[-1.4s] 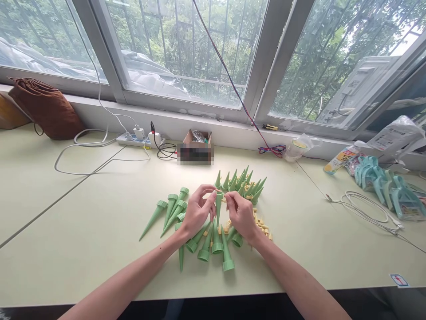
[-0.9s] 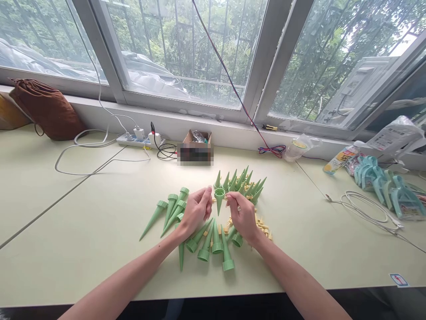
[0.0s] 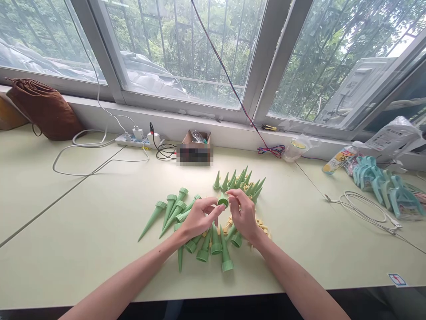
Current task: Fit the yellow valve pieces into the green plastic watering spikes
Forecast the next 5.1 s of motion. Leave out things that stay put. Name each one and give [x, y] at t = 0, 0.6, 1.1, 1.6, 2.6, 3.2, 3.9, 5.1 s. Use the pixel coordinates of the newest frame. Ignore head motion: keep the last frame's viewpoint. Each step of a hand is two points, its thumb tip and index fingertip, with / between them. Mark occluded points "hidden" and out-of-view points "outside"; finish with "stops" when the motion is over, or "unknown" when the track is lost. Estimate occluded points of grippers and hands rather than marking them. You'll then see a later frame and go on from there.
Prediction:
green plastic watering spike: [223, 203] [224, 199] [223, 198] [223, 198] [225, 198] [224, 204] [222, 194] [224, 201]
left hand: [225, 206]/[221, 216] [226, 213]/[222, 216] [227, 210]/[222, 217] [226, 212]/[227, 208] [223, 202]/[221, 194] [226, 206]/[222, 210] [221, 201]/[221, 192] [221, 206]/[229, 200]

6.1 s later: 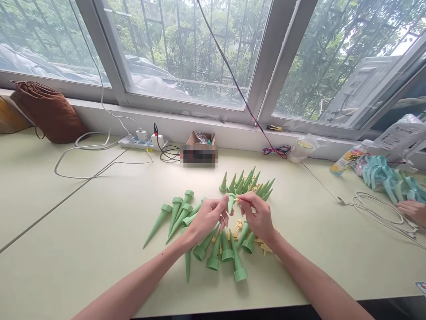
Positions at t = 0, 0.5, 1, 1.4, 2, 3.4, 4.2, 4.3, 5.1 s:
left hand: [228, 197]/[231, 217] [234, 206]/[228, 212] [233, 206]/[235, 205] [225, 193]/[230, 219] [235, 210]/[231, 212] [233, 204]/[232, 216] [235, 210]/[230, 199] [234, 211]/[231, 198] [229, 207]/[232, 197]

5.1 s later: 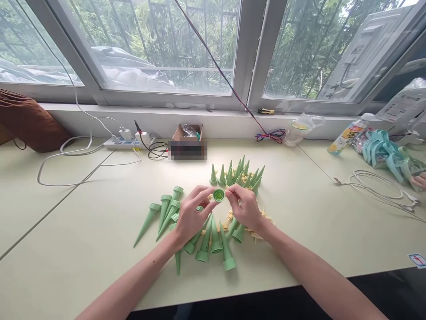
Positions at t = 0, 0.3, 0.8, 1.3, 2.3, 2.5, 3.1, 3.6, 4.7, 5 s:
yellow valve piece: [226, 191] [230, 189] [226, 193] [225, 194] [224, 191] [224, 191] [224, 197] [220, 203] [219, 207] [218, 209]
left hand: [217, 201]/[219, 191] [216, 196]/[216, 187] [214, 194]/[221, 214] [220, 201]/[225, 205] [219, 203]/[228, 194] [219, 203]/[228, 195] [221, 199]/[225, 191] [216, 196]/[225, 193] [216, 197]/[224, 206] [217, 198]/[223, 211]
right hand: [227, 193]/[227, 200] [232, 189]/[229, 194] [228, 195]/[224, 198] [227, 194]/[226, 198] [226, 194]/[226, 200] [226, 194]/[226, 199] [221, 199]/[221, 198] [220, 207]/[222, 209] [216, 210]/[220, 211] [216, 210]/[219, 211]

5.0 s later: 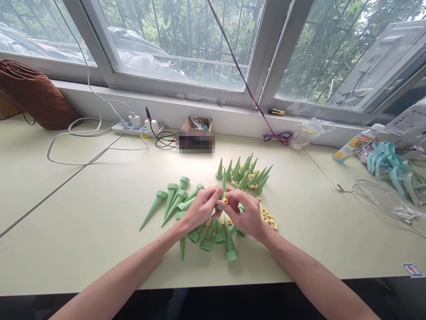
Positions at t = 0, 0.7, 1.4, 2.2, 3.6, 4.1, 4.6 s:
green plastic watering spike: [224, 189] [209, 180] [214, 188] stops
yellow valve piece: [224, 201] [220, 187] [222, 189] [221, 190] [224, 191] [225, 191] [224, 188]
left hand: [224, 190]/[228, 204] [210, 178]/[212, 179] [218, 189]/[215, 194] [216, 192]/[214, 195] [224, 187]/[220, 184] stops
right hand: [223, 202]/[226, 204] [235, 188]/[235, 183] [230, 189]/[222, 186] [229, 191]/[221, 185] [226, 198]/[220, 181] [229, 195]/[221, 184] [232, 192]/[220, 191]

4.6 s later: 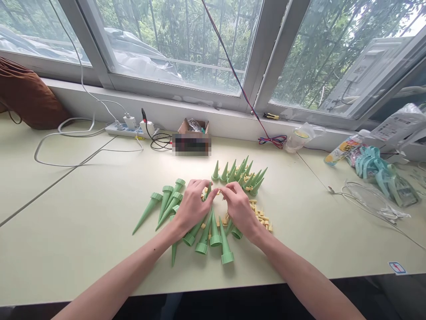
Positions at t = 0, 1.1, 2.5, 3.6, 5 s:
yellow valve piece: [220, 190] [219, 191] [213, 197] stops
left hand: [218, 189]/[215, 190] [207, 177]/[211, 183] [210, 180]/[214, 183] stops
right hand: [228, 194]/[216, 193] [228, 190]/[225, 190] [217, 200]/[213, 197] [215, 202]/[212, 200] [214, 205]/[213, 201]

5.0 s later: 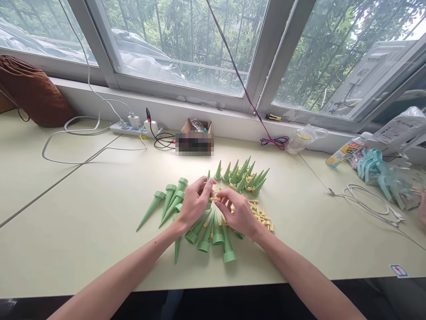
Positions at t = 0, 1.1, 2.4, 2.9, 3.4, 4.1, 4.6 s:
green plastic watering spike: [208, 191] [209, 192] [208, 191] [209, 191] [213, 186] stops
yellow valve piece: [215, 198] [215, 200] [215, 199] [214, 199] [220, 193] [223, 190] [223, 190]
left hand: [215, 181]/[217, 186] [216, 181]/[217, 188] [215, 182]/[217, 186] [216, 182]/[218, 188] [218, 183]/[219, 181] [224, 190]/[223, 192] [224, 190]/[223, 192]
right hand: [217, 203]/[215, 200] [218, 201]/[216, 203] [216, 202]/[215, 204] [217, 201]/[219, 208] [222, 195]/[220, 195] [226, 191]/[223, 191] [225, 192]/[223, 191]

